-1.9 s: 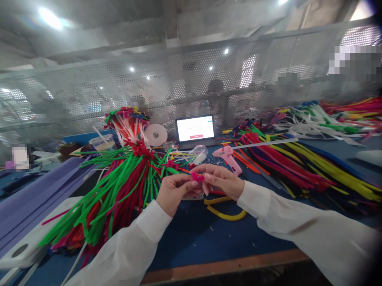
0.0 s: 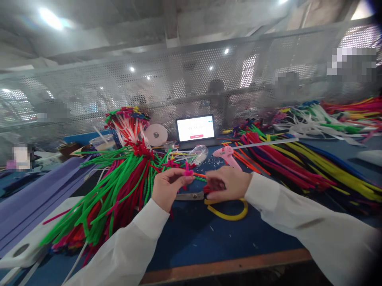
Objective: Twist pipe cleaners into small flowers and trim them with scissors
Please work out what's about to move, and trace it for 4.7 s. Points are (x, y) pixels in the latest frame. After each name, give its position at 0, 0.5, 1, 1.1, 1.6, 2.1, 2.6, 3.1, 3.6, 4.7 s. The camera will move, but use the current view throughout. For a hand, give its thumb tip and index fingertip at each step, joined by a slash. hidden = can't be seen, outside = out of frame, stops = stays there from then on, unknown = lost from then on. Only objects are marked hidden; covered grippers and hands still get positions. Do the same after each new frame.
yellow and red handled scissors: (214, 199) (212, 190) (211, 178) (212, 175) (209, 180) (209, 183) stops
magenta pipe cleaner flower: (187, 172) (168, 160) (152, 154) (151, 153) (157, 154) (164, 158) stops
left hand: (191, 178)/(189, 175) (168, 165)/(165, 162) (151, 156)/(152, 156) (152, 156)/(152, 156) (158, 158)/(158, 157) (165, 162)/(166, 161) stops
right hand: (210, 197)/(212, 188) (219, 194)/(221, 185) (210, 178)/(206, 192) (213, 173)/(205, 190) (216, 179)/(201, 194) (210, 186)/(203, 198) (207, 186)/(203, 198) (206, 190)/(203, 200) (207, 191)/(203, 201) (203, 189)/(204, 199)

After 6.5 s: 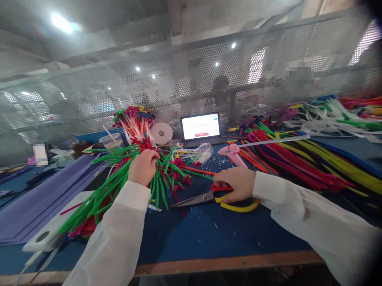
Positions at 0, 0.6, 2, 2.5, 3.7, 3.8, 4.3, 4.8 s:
yellow and red handled scissors: (220, 196) (210, 194) (219, 197) stops
magenta pipe cleaner: hidden hidden (196, 184) (206, 170) (209, 181) (207, 181) (208, 180) (206, 178)
left hand: (157, 160)/(160, 159) (141, 173)/(141, 170) (186, 176)/(195, 173) (206, 187)/(203, 175) (206, 182)/(202, 185) stops
right hand: (225, 202)/(221, 188) (215, 197)/(211, 186) (208, 177)/(206, 191) (209, 171)/(210, 176) (209, 175)/(216, 183) (209, 176)/(218, 183) (208, 173)/(214, 184) (209, 170)/(209, 181)

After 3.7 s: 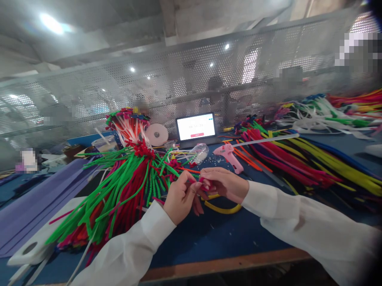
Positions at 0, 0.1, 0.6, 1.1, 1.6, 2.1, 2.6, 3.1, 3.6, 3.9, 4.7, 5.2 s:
right hand: (203, 176)/(210, 184) (203, 177)/(212, 184) (202, 174)/(208, 185) (202, 172)/(203, 183) (203, 170)/(204, 181) (200, 181)/(201, 183) (199, 182)/(202, 184) (200, 180)/(204, 182) (201, 173)/(207, 186) (201, 173)/(205, 186) (205, 168)/(207, 177) (202, 172)/(211, 186)

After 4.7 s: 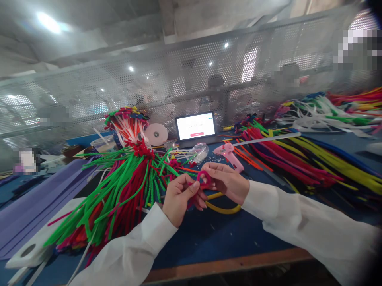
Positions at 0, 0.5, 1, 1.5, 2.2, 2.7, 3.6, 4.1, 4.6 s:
magenta pipe cleaner: (202, 181) (203, 183) (204, 182) (206, 186) (205, 185) (204, 182) (202, 189) (198, 191) (203, 187)
left hand: (199, 183)/(196, 189) (200, 184)/(199, 191) (201, 185)/(199, 191) (201, 192)/(201, 197) (201, 194)/(201, 200) (199, 189)/(199, 196) (200, 187)/(199, 194) (200, 185)/(196, 193) (198, 191)/(199, 195)
right hand: (206, 168)/(208, 177) (203, 172)/(211, 187) (204, 168)/(208, 185) (202, 171)/(206, 191) (203, 191)/(203, 192) (203, 187)/(201, 187) (206, 191)/(201, 187) (208, 185)/(206, 191) (203, 186)/(204, 188)

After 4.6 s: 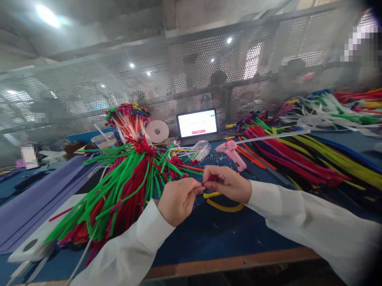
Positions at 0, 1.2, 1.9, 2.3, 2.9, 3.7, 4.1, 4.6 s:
magenta pipe cleaner: (205, 185) (203, 187) (202, 184) (209, 175) (204, 182) (207, 188) stops
left hand: (200, 189)/(202, 193) (197, 192)/(204, 188) (196, 188)/(200, 186) (206, 188)/(205, 190) (210, 186)/(210, 188) (212, 189)/(213, 193) (213, 191)/(213, 195) (209, 187)/(208, 193)
right hand: (206, 184)/(206, 186) (205, 184)/(207, 187) (205, 181)/(208, 186) (216, 155)/(219, 156) (205, 170)/(206, 180) (208, 178)/(214, 182) (208, 185)/(216, 182) (207, 178)/(205, 177)

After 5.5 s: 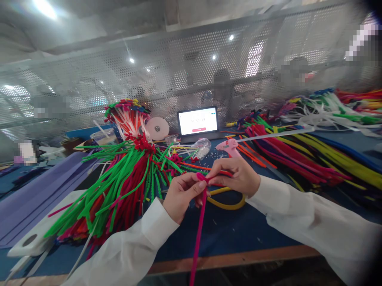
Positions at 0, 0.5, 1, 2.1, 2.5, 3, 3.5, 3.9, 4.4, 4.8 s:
magenta pipe cleaner: (204, 184) (210, 189) (208, 187) (207, 188) (206, 184) (207, 182) (206, 184) (199, 182) (199, 184) (199, 178)
left hand: (206, 182)/(206, 187) (214, 191)/(214, 201) (209, 186)/(208, 193) (212, 189)/(209, 194) (210, 189)/(209, 188) (204, 188)/(206, 186) (195, 184)/(202, 181) (192, 181)/(203, 175) (193, 180)/(201, 175) (196, 180)/(206, 171)
right hand: (212, 180)/(211, 180) (210, 181)/(209, 184) (226, 181)/(205, 180) (208, 179)/(214, 188) (207, 178)/(209, 182) (207, 173)/(210, 181) (205, 177)/(207, 185) (204, 190)/(205, 195) (205, 190)/(202, 195) (204, 186)/(202, 187)

